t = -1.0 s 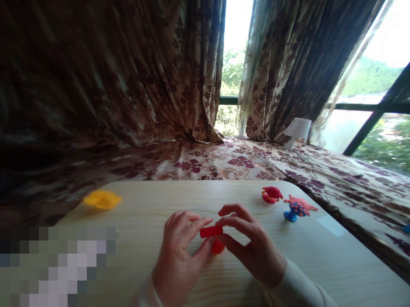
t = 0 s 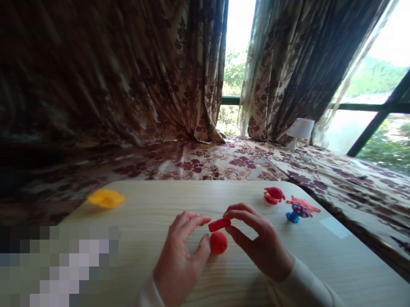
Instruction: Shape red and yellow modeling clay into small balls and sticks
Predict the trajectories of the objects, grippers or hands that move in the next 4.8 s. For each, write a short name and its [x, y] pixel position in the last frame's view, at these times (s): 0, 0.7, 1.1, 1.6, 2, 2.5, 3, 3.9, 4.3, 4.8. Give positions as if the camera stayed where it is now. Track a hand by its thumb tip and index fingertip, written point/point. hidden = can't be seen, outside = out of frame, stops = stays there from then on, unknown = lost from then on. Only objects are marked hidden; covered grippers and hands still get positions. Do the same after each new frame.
red clay stick: [219, 225] [214, 232] [214, 236] [213, 233] [214, 230] [216, 232] [221, 228] [219, 229] [218, 230] [216, 232]
left hand: [207, 232]/[212, 221] [217, 231]/[224, 228] [220, 234]/[226, 235] [217, 231]/[224, 235] [212, 227]/[216, 230] [208, 225]/[218, 234] [211, 234]/[215, 226] [212, 234]/[214, 229] [212, 229]/[216, 233] [215, 230]/[218, 232]
right hand: [228, 226]/[223, 219] [218, 245]/[211, 223] [216, 250]/[209, 222] [217, 257]/[215, 211] [221, 238]/[217, 226] [222, 238]/[213, 225] [222, 235]/[213, 226] [222, 232]/[216, 227] [224, 233]/[217, 226] [222, 236]/[215, 225]

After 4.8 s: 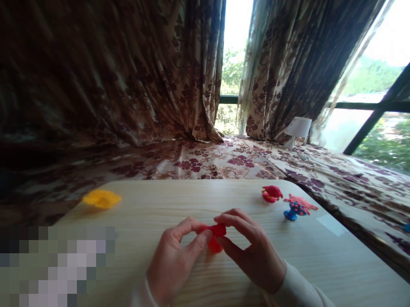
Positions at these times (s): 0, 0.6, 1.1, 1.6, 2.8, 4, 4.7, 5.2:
right hand: [220, 236]/[213, 224] [221, 234]/[216, 229] [222, 229]/[221, 234] [220, 234]/[216, 240] [220, 231]/[219, 237] [220, 229]/[218, 239] [223, 225]/[221, 234] [221, 231]/[216, 230]

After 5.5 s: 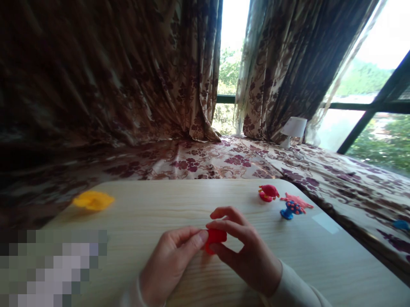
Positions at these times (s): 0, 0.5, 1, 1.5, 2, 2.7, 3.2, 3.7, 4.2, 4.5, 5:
red clay stick: [215, 235] [215, 239] [214, 237] [210, 233] [208, 230] [216, 236] [219, 239] [219, 238] [215, 236] [212, 232] [208, 229]
left hand: [209, 232]/[218, 237] [210, 235]/[220, 234] [211, 237]/[221, 233] [208, 233]/[215, 232] [206, 231]/[213, 229] [211, 235]/[221, 231] [211, 234]/[224, 233] [206, 230]/[221, 238] [209, 231]/[220, 233] [206, 229]/[215, 232] [202, 226]/[210, 230]
right hand: [214, 244]/[204, 230] [211, 247]/[203, 228] [214, 246]/[204, 229] [217, 237]/[209, 229] [217, 238]/[209, 216] [216, 242]/[203, 231] [213, 245]/[203, 232] [212, 245]/[203, 237] [214, 240]/[206, 235] [216, 238]/[210, 228] [218, 234]/[214, 219]

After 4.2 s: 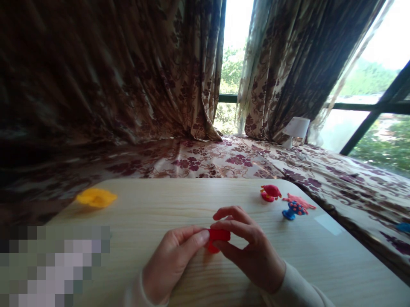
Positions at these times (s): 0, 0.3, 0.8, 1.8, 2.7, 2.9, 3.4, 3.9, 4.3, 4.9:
red clay stick: [217, 235] [214, 231] [209, 227] outside outside outside outside outside outside outside
left hand: [211, 230]/[222, 232] [207, 228]/[216, 231] [204, 224]/[212, 229] outside outside/[213, 305] unknown
right hand: [216, 239]/[208, 233] [218, 237]/[212, 227] [220, 233]/[216, 218] outside outside/[217, 303] outside outside outside outside outside

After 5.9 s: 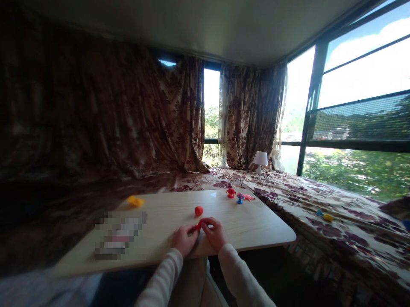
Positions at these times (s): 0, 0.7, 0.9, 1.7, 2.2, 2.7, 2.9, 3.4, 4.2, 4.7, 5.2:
right hand: [201, 222]/[198, 223] [201, 223]/[199, 225] [201, 223]/[199, 226] [201, 221]/[200, 221] [199, 231]/[196, 225] [198, 231]/[196, 227] [198, 232]/[196, 227] [199, 232]/[196, 228] stops

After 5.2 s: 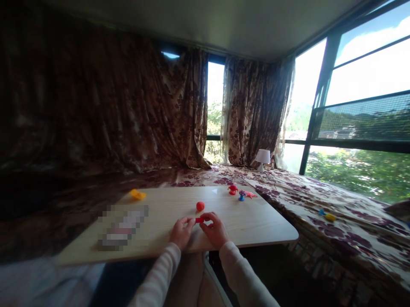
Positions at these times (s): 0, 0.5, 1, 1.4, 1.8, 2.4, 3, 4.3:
right hand: [202, 224]/[200, 219] [201, 222]/[198, 223] [202, 223]/[197, 224] [203, 223]/[198, 225] [206, 223]/[197, 218] [207, 224]/[197, 220] [208, 224]/[196, 220] [197, 232]/[194, 216]

